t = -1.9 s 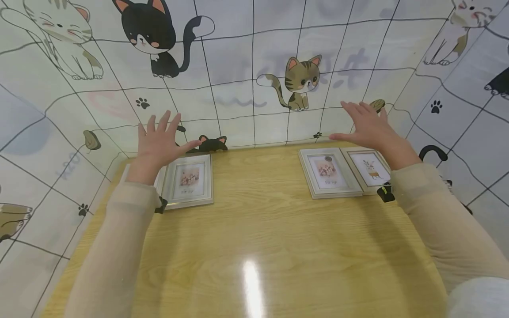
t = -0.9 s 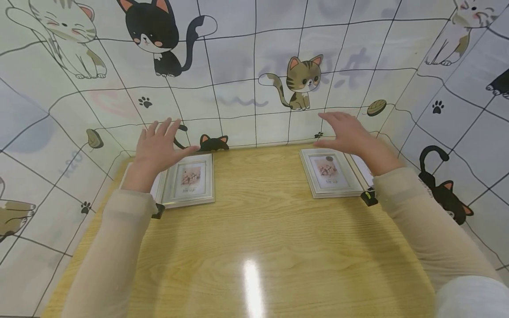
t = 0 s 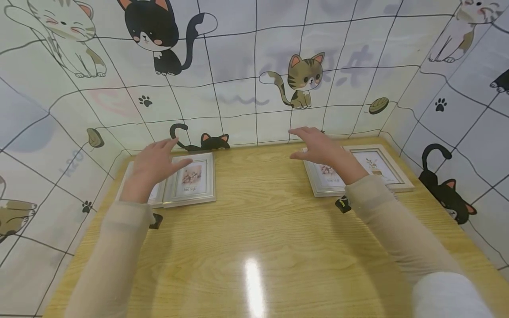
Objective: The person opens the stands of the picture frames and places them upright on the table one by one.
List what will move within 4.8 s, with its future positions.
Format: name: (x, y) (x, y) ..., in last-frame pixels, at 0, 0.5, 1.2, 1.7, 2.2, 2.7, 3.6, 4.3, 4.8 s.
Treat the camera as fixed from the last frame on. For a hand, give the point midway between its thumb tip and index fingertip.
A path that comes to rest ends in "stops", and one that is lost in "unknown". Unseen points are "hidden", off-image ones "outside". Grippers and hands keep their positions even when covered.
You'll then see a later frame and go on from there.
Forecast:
white picture frame with pink flower print: (192, 178) (192, 178) (192, 178) (192, 178) (192, 178) (191, 178) (196, 177) (208, 164) (225, 153)
left hand: (187, 149) (182, 156) (178, 161) (176, 162) (173, 164) (173, 166) (178, 167) (180, 166) (184, 169)
right hand: (293, 144) (268, 154) (238, 167) (221, 179) (214, 185) (213, 188) (218, 181) (232, 168) (250, 161)

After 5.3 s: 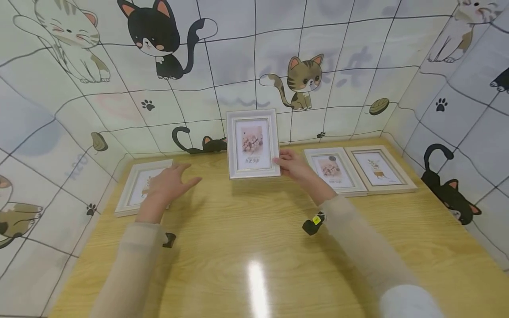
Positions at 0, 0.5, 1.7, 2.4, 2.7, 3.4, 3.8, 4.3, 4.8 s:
white picture frame with pink flower print: (252, 144) (270, 140) (266, 147) (265, 146) (266, 147) (266, 151) (267, 154) (270, 157) (271, 160)
left hand: (199, 170) (209, 170) (236, 165) (239, 157) (244, 163) (254, 175) (256, 176) (261, 181) (267, 183)
right hand: (278, 156) (295, 152) (292, 155) (292, 155) (292, 154) (288, 155) (286, 155) stops

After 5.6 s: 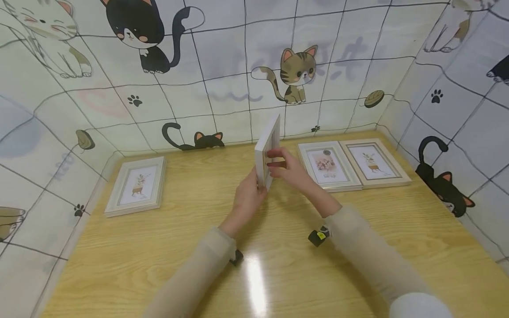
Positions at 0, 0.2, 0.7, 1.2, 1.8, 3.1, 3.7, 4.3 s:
white picture frame with pink flower print: (269, 152) (269, 152) (275, 148) (275, 151) (281, 150) (273, 149) (275, 151) (278, 151)
left hand: (266, 177) (267, 176) (272, 177) (273, 173) (277, 173) (276, 179) (276, 171) (275, 170)
right hand: (272, 160) (268, 164) (270, 164) (274, 164) (283, 164) (273, 166) (279, 166) (282, 164)

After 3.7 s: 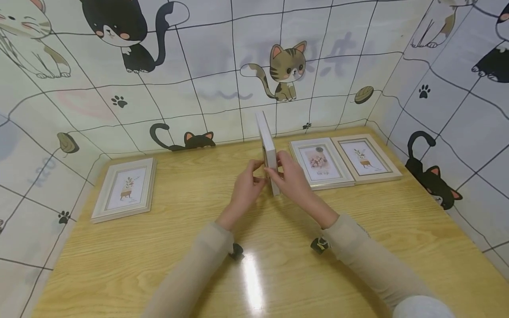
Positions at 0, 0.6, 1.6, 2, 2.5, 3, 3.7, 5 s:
white picture frame with pink flower print: (267, 150) (270, 150) (266, 152) (262, 152) (251, 154) (243, 158) (242, 161) (246, 162)
left hand: (269, 170) (267, 169) (248, 164) (242, 166) (235, 169) (230, 174) (227, 177) (210, 183)
right hand: (272, 165) (274, 164) (272, 165) (267, 167) (259, 170) (251, 176) (247, 176) (241, 140)

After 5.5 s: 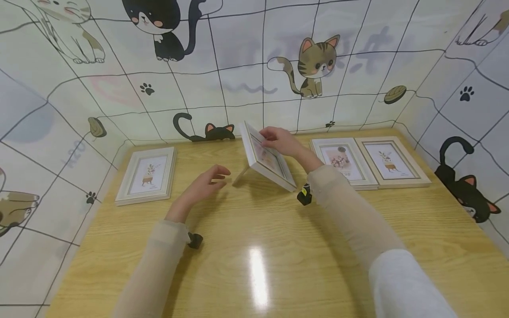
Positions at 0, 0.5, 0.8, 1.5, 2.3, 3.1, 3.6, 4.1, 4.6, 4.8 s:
white picture frame with pink flower print: (267, 158) (272, 157) (275, 156) (280, 153) (284, 153) (292, 152) stops
right hand: (263, 139) (276, 138) (287, 138) (303, 140) (310, 146) (318, 144) (322, 142) (321, 144) (323, 143) (325, 143)

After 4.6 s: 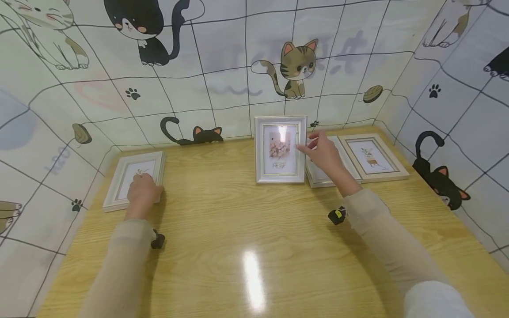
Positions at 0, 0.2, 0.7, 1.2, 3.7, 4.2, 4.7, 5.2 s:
white picture frame with deer print: (136, 180) (136, 181) (137, 179) (132, 174) (158, 156) (168, 145) (177, 146) (184, 150)
left hand: (156, 185) (155, 185) (149, 185) (141, 178) (148, 153) (160, 154) (178, 159) (188, 167)
right hand: (307, 141) (308, 141) (308, 141) (306, 141) (248, 156) (235, 164) (231, 166) (231, 169)

